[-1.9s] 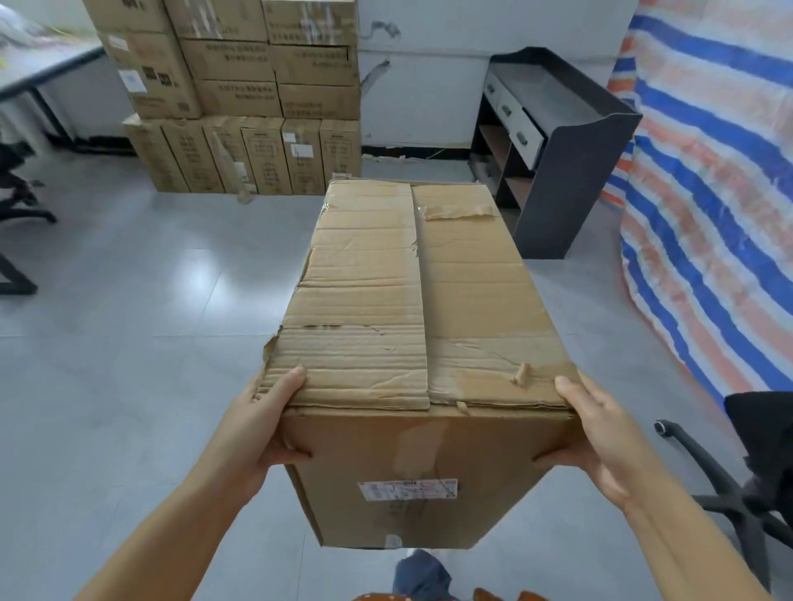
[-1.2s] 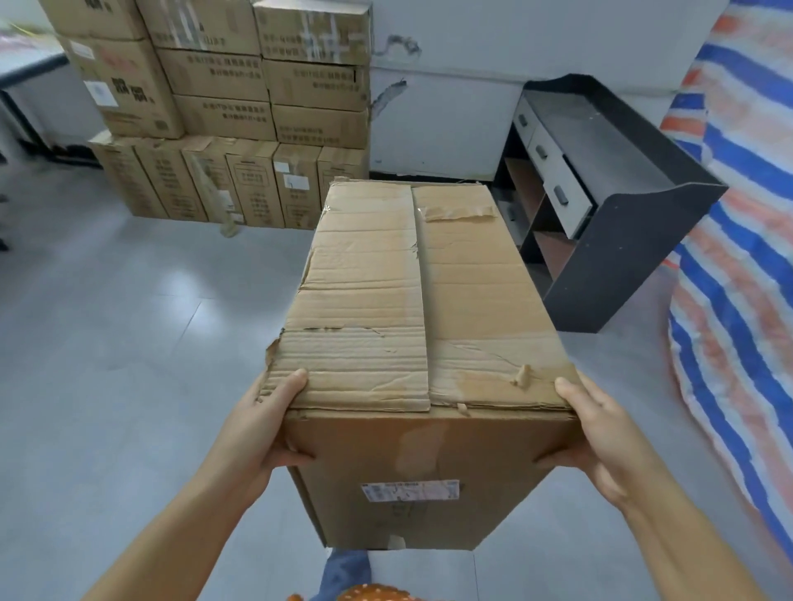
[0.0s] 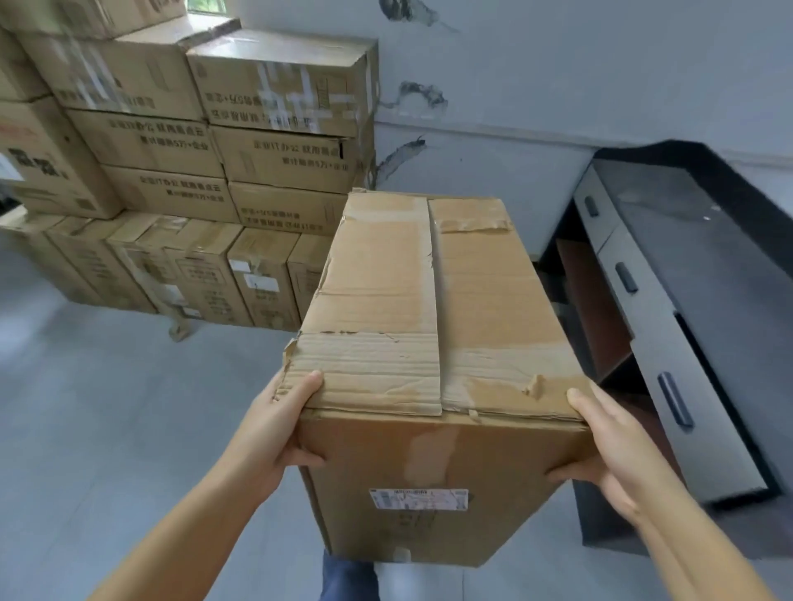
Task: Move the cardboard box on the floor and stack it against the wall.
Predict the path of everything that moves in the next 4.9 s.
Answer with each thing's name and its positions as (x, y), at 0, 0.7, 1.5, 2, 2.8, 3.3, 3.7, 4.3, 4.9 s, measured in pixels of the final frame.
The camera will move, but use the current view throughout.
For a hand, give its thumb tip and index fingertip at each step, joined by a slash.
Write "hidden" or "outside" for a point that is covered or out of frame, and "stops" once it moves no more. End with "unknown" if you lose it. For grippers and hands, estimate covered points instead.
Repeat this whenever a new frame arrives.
large worn cardboard box: (428, 366) (422, 185) (408, 187) (404, 197) stops
left hand: (320, 366)/(323, 352) (361, 163)/(359, 163) (368, 209)/(362, 214) (361, 231)/(361, 244) (361, 210)/(349, 217) (373, 131)/(370, 132) (382, 106)/(379, 118) (365, 112)/(383, 129) (329, 191)/(352, 204)
right hand: (566, 385)/(555, 364) (495, 190)/(494, 187) (447, 222)/(448, 222) (440, 240)/(437, 245) (445, 218)/(455, 224) (448, 123)/(455, 137) (456, 120)/(471, 131) (396, 188)/(420, 177) (195, 254)/(217, 308)

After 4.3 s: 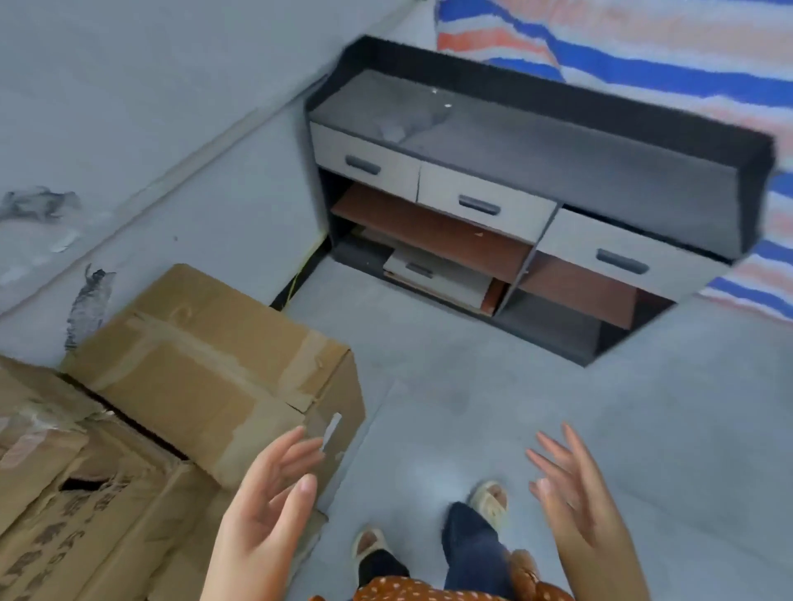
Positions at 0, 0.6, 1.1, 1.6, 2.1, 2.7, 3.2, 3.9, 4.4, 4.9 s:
left hand: (324, 492)/(320, 430) outside outside outside outside unknown

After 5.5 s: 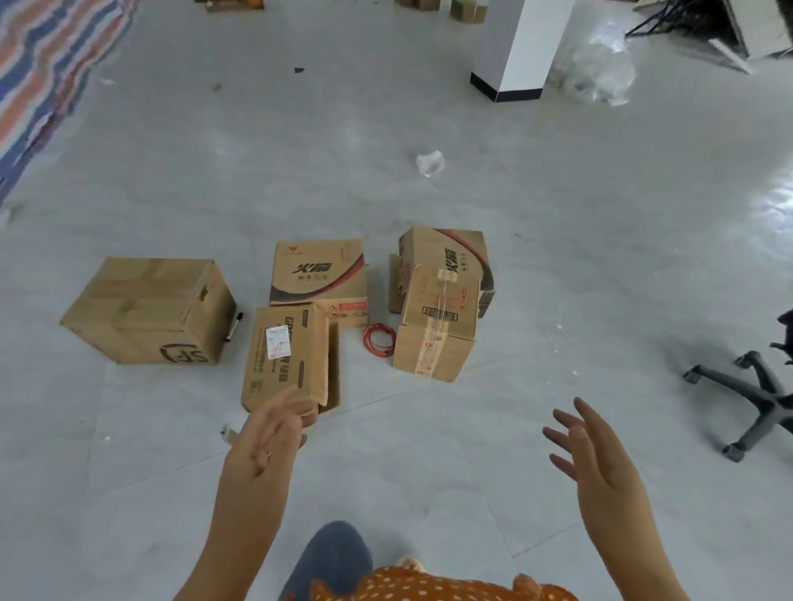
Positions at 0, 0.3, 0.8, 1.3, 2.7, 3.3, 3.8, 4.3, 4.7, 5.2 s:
small taped cardboard box with barcode: (436, 322) (436, 322) (436, 322) (436, 322) (412, 267) (404, 252) (667, 582) outside hidden hidden
left hand: (308, 393)/(314, 387) (344, 299)/(343, 290) (392, 171)/(394, 169) (426, 216)/(421, 219) (394, 244)/(393, 250) (466, 249)/(449, 264) outside unknown
right hand: (573, 418)/(567, 388) (541, 329)/(541, 314) (518, 207)/(522, 214) (506, 227)/(505, 232) (446, 221)/(442, 226) (448, 169)/(433, 173) (676, 376)/(690, 383) outside unknown

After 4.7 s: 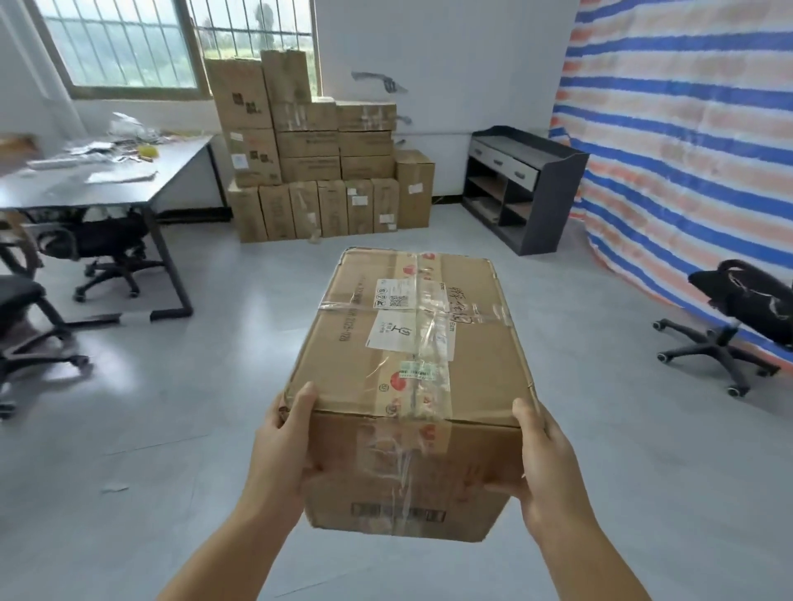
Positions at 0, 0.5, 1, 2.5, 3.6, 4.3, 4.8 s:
small taped cardboard box with barcode: (411, 384) (416, 261) (377, 179) (342, 128) (335, 60) (327, 73) (326, 77)
left hand: (315, 377)/(323, 381) (357, 257)/(360, 260) (335, 172)/(338, 174) (320, 123)/(320, 124) (317, 56)/(316, 55) (317, 75)/(311, 65) (320, 92)/(313, 76)
right hand: (515, 394)/(502, 385) (482, 257)/(473, 257) (423, 179)/(419, 180) (365, 128)/(363, 132) (354, 59)/(354, 62) (339, 75)/(342, 71) (337, 84)/(342, 82)

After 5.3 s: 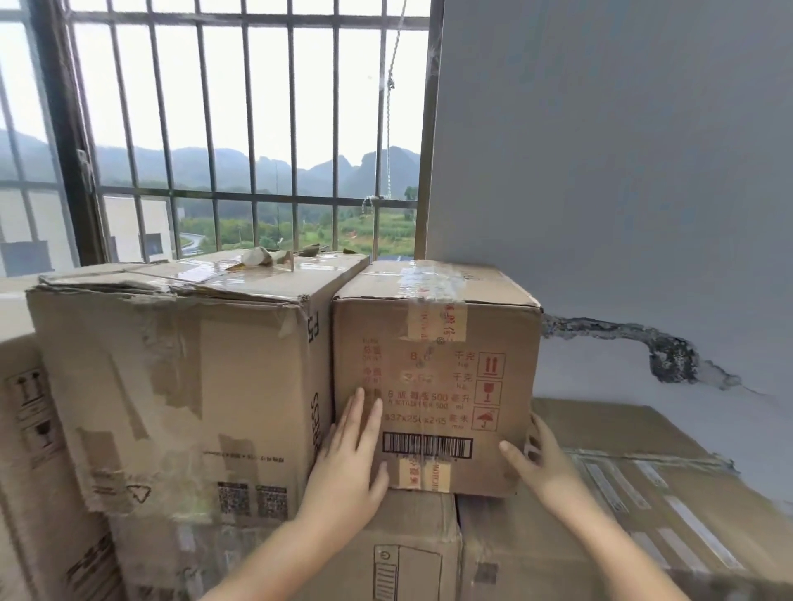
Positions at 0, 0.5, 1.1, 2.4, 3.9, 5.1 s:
small taped cardboard box with barcode: (434, 378) (422, 398) (422, 398) hidden hidden hidden
left hand: (386, 452)/(370, 392) outside outside unknown
right hand: (497, 444)/(529, 409) outside unknown

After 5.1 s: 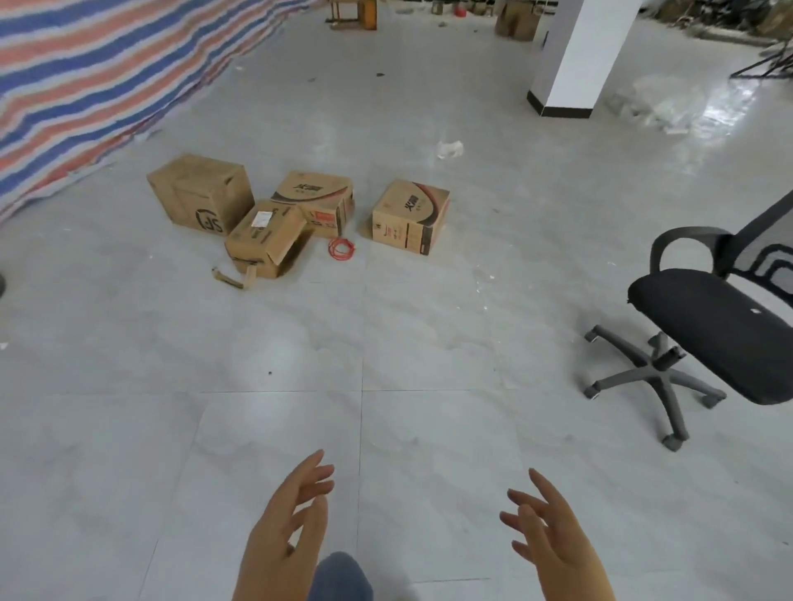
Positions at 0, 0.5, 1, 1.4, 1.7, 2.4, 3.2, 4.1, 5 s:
cardboard box with red and black swoosh: (410, 216) (410, 216) (410, 216) (410, 216) (410, 216) (410, 216) (409, 190) (323, 99) (284, 240)
left hand: (328, 501)/(335, 463) (347, 245)/(358, 212) (363, 171)/(372, 150) (384, 100)/(380, 94) (368, 101)/(368, 96) (377, 182)/(374, 186) (379, 172)/(379, 176) (308, 88)/(301, 100) (348, 248)/(342, 266)
right hand: (526, 528)/(523, 474) (455, 250)/(467, 251) (451, 187)/(456, 184) (453, 118)/(459, 119) (441, 112)/(447, 115) (432, 201)/(436, 207) (435, 184)/(433, 187) (370, 75)/(366, 83) (251, 182)/(250, 198)

